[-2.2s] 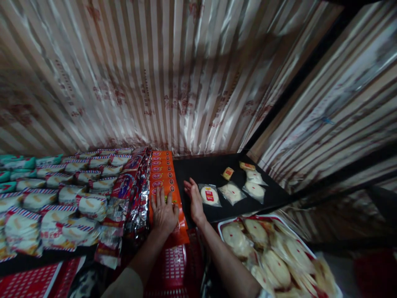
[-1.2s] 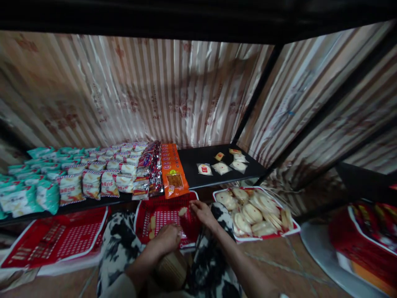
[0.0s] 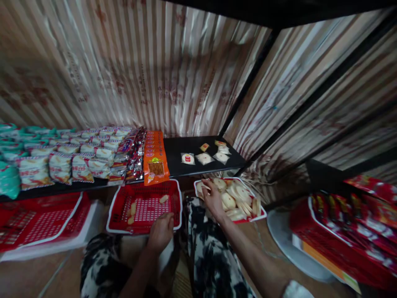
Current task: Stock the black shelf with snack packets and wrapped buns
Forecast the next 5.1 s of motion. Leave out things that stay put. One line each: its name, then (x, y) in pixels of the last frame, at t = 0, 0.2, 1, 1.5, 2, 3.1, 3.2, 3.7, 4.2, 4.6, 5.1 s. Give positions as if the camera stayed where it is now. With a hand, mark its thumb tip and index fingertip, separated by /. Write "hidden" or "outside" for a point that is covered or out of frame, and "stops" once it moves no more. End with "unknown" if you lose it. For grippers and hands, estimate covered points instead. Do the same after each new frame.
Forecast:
red basket of wrapped buns: (231, 200) (231, 200) (231, 200) (231, 200) (231, 200) (229, 202) (227, 202) (219, 203) (212, 200) stops
left hand: (171, 219)/(174, 215) (185, 227)/(190, 222) (224, 260)/(225, 248) (264, 251)/(264, 244) (252, 247)/(254, 239) unknown
right hand: (203, 187)/(200, 181) (233, 201)/(232, 192) (251, 203)/(244, 197) (270, 213)/(261, 209) (249, 194)/(241, 192) (240, 194)/(236, 187) unknown

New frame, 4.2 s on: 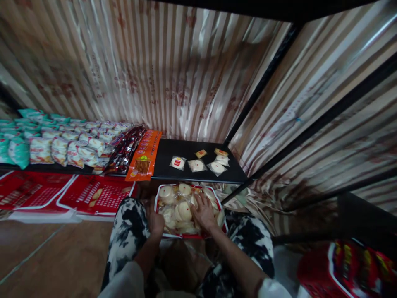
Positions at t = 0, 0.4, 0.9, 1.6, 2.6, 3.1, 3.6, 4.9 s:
wrapped white bun with red label: hidden hidden hidden (177, 180) (172, 137) (168, 136) stops
wrapped white bun with red label: (178, 163) (178, 163) (178, 163) (178, 163) (178, 163) (178, 163) (178, 163) (176, 154)
left hand: (158, 211)/(156, 201) (169, 198)/(166, 188) (162, 192)/(166, 190) (169, 168)/(173, 168) (170, 142)/(169, 138) (166, 143)/(168, 139) (166, 142)/(168, 139) (170, 157)/(170, 154)
right hand: (193, 205)/(194, 194) (193, 204)/(195, 195) (193, 204)/(195, 194) (185, 180)/(184, 174) (175, 140)/(175, 139) (172, 140)/(173, 139) (172, 140)/(173, 139) (180, 157)/(181, 152)

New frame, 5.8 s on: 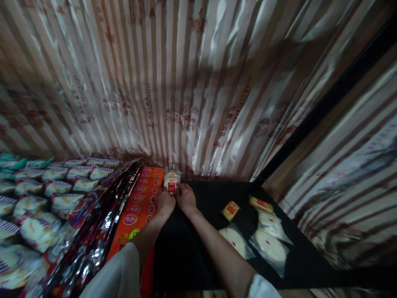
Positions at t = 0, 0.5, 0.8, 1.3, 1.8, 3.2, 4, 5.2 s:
wrapped white bun with red label: (234, 243) (234, 243) (234, 243) (228, 249) (211, 285) (185, 220) (173, 190) (172, 194)
left hand: (170, 193)/(169, 191) (171, 196)/(170, 190) (181, 208)/(183, 201) (217, 250)/(214, 235) (202, 279)/(205, 280) (180, 215)/(186, 208) (167, 211)/(168, 197) (176, 216)/(179, 203)
right hand: (179, 190)/(176, 185) (179, 192)/(177, 186) (196, 203)/(191, 195) (239, 268)/(227, 251) outside/(210, 286) (184, 223)/(182, 207) (178, 194)/(180, 194) (213, 216)/(209, 209)

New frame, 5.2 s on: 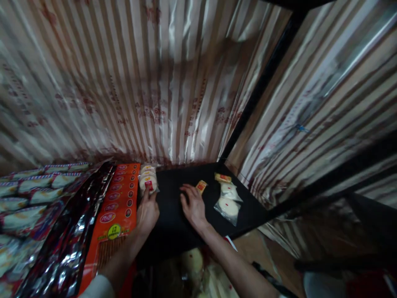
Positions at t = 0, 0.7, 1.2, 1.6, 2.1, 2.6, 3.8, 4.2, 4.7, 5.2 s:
wrapped white bun with red label: (228, 207) (208, 222) (184, 233) (161, 224) (152, 198) (150, 190) stops
wrapped white bun with red label: (230, 192) (230, 192) (230, 192) (230, 192) (230, 192) (230, 192) (205, 225) (183, 247) (164, 245) (156, 215)
left hand: (152, 202)/(156, 191) (188, 243)/(192, 228) (174, 235)/(176, 230) (152, 220)/(152, 219) (144, 210)/(144, 196) (145, 209)/(149, 194) (177, 241)/(183, 227) (170, 265)/(179, 243) (151, 247)/(156, 246) (147, 230)/(142, 212)
right hand: (184, 194)/(180, 189) (216, 243)/(205, 237) (196, 226)/(192, 228) (167, 226)/(169, 222) (157, 198)/(156, 195) (155, 190)/(156, 186) (208, 240)/(202, 223) (189, 256)/(181, 242) (168, 259)/(170, 242) (159, 219)/(159, 217)

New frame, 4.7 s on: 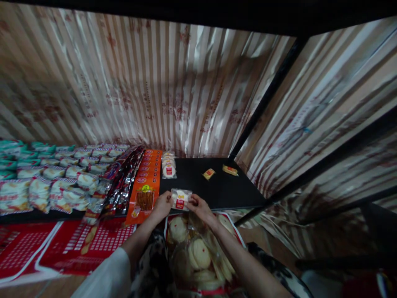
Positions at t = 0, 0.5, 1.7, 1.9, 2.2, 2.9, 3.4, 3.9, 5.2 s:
wrapped white bun with red label: (181, 199) (175, 185) (170, 176) (171, 177) (171, 177) (186, 162) (181, 159) stops
left hand: (171, 200)/(175, 200) (169, 191)/(166, 181) (169, 190)/(170, 179) (169, 191)/(170, 180) (170, 191)/(171, 181) (176, 176)/(176, 169) (175, 178)/(176, 170) (175, 178)/(176, 170) (203, 244)/(207, 239)
right hand: (183, 203)/(185, 198) (177, 187)/(177, 187) (174, 177)/(175, 175) (174, 179)/(175, 176) (175, 180)/(175, 177) (189, 163)/(189, 160) (185, 158)/(186, 155) (186, 158)/(187, 156) (218, 249)/(214, 228)

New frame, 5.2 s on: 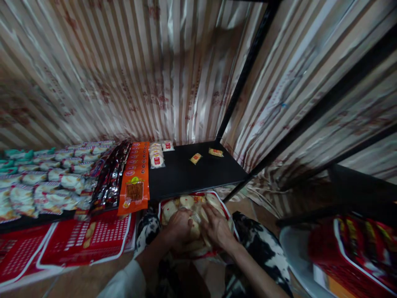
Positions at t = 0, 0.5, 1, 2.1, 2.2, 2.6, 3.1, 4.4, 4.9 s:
wrapped white bun with red label: (196, 219) (194, 199) (184, 184) (170, 149) stops
left hand: (191, 220)/(195, 215) (189, 198)/(189, 200) unknown
right hand: (205, 221)/(201, 205) (200, 195)/(193, 195) (189, 182)/(188, 182) (175, 150)/(175, 151) (175, 150)/(174, 150) (175, 150)/(175, 149) (175, 149)/(176, 147) (203, 226)/(198, 219) (214, 222)/(210, 221)

